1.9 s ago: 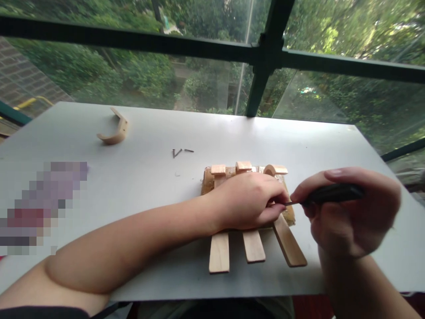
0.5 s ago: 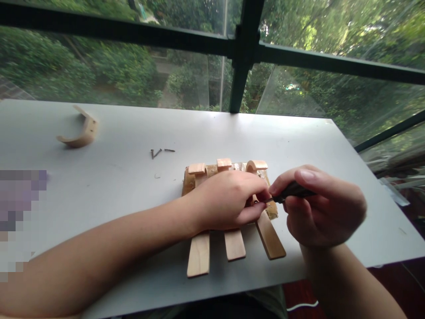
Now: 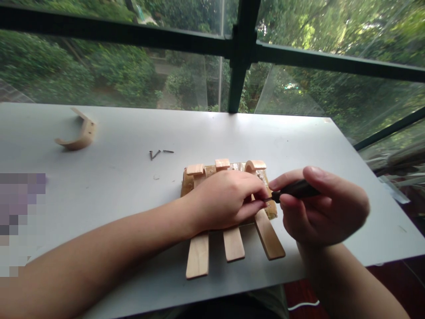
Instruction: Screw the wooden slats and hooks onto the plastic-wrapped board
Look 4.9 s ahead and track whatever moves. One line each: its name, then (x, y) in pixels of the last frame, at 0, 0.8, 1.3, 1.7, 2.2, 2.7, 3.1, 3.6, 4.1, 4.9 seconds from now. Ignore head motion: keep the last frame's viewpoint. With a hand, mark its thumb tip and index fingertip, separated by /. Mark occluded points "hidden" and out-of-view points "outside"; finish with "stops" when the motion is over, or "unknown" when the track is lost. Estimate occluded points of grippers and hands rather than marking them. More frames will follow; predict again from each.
left hand: (266, 204)/(266, 203) (260, 204)/(265, 206) (267, 208)/(264, 205) (264, 204)/(267, 203) (271, 211)/(268, 205) (256, 202)/(267, 202) (253, 194)/(266, 200) (257, 201)/(262, 204) (253, 199)/(258, 204) (253, 204)/(261, 208)
right hand: (276, 200)/(314, 168) (282, 205)/(309, 173) (271, 208)/(309, 170) (298, 207)/(295, 183) (290, 199)/(286, 189) (290, 194)/(317, 172) (287, 190)/(311, 170) (295, 195)/(311, 177) (288, 193)/(299, 174) (286, 203)/(272, 195)

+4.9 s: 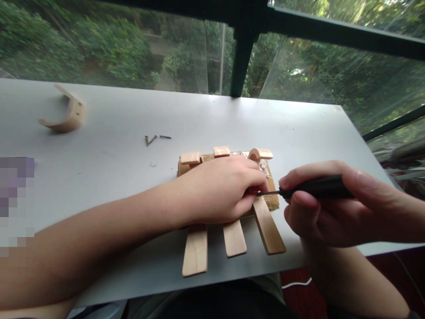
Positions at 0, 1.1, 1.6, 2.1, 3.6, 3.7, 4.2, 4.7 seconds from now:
black screwdriver: (312, 188) (314, 187) (313, 188) (305, 185) (299, 189) (300, 187) (315, 190) hidden
left hand: (256, 194)/(264, 198) (267, 201)/(268, 197) (270, 194)/(268, 195) (269, 194)/(268, 196) (268, 194)/(265, 197) (268, 195)/(265, 197) (270, 192)/(266, 196) (266, 192)/(257, 197)
right hand: (297, 193)/(280, 185) (295, 193)/(284, 180) (289, 195)/(286, 179) (305, 194)/(340, 168) (277, 191)/(300, 159) (278, 189)/(300, 158) (361, 213)/(336, 191) (342, 175)/(331, 219)

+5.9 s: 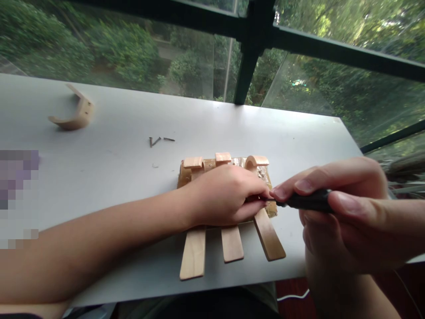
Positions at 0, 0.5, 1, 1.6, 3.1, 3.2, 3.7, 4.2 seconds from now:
black screwdriver: (305, 200) (307, 194) (308, 198) (308, 195) (308, 192) (308, 191) (307, 193) (305, 196)
left hand: (261, 201)/(267, 205) (252, 201)/(268, 204) (251, 200)/(268, 203) (253, 200)/(268, 202) (268, 202)/(269, 207) stops
right hand: (295, 205)/(327, 188) (299, 201)/(332, 186) (294, 203)/(332, 184) (291, 192)/(309, 173) (315, 198)/(368, 172) (311, 201)/(368, 176) (299, 195)/(298, 176) (288, 198)/(275, 182)

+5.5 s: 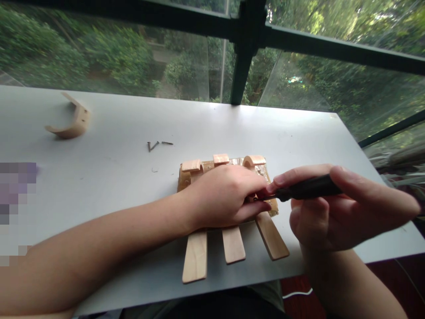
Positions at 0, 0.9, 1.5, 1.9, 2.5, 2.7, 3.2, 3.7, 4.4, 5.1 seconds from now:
left hand: (267, 205)/(265, 199) (261, 200)/(267, 202) (252, 202)/(266, 202) (251, 197)/(266, 199) (252, 201)/(266, 203) (258, 202)/(266, 203) (267, 201)/(269, 201) (275, 207)/(270, 199) (267, 200)/(267, 200) (255, 194)/(268, 195)
right hand: (307, 203)/(355, 176) (305, 205)/(347, 175) (283, 197)/(327, 173) (289, 196)/(326, 169) (285, 195)/(316, 170) (283, 191)/(316, 167) (311, 207)/(352, 169) (284, 202)/(334, 167) (286, 199)/(316, 163) (280, 198)/(317, 160)

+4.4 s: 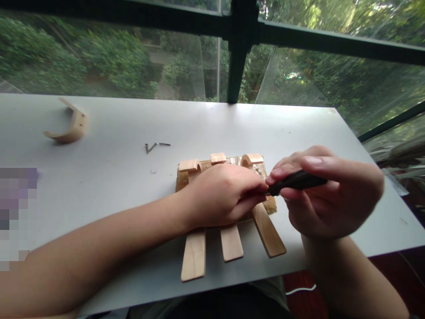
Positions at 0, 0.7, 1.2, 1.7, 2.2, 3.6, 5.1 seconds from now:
black screwdriver: (294, 183) (295, 183) (295, 185) (297, 185) (300, 185) (304, 194) (297, 186)
left hand: (265, 197)/(265, 197) (253, 192)/(267, 193) (267, 200)/(264, 197) (269, 200)/(266, 201) (263, 199)/(271, 203) (253, 191)/(267, 196) (268, 197)/(265, 199)
right hand: (282, 195)/(309, 158) (276, 195)/(311, 155) (288, 204)/(312, 160) unknown

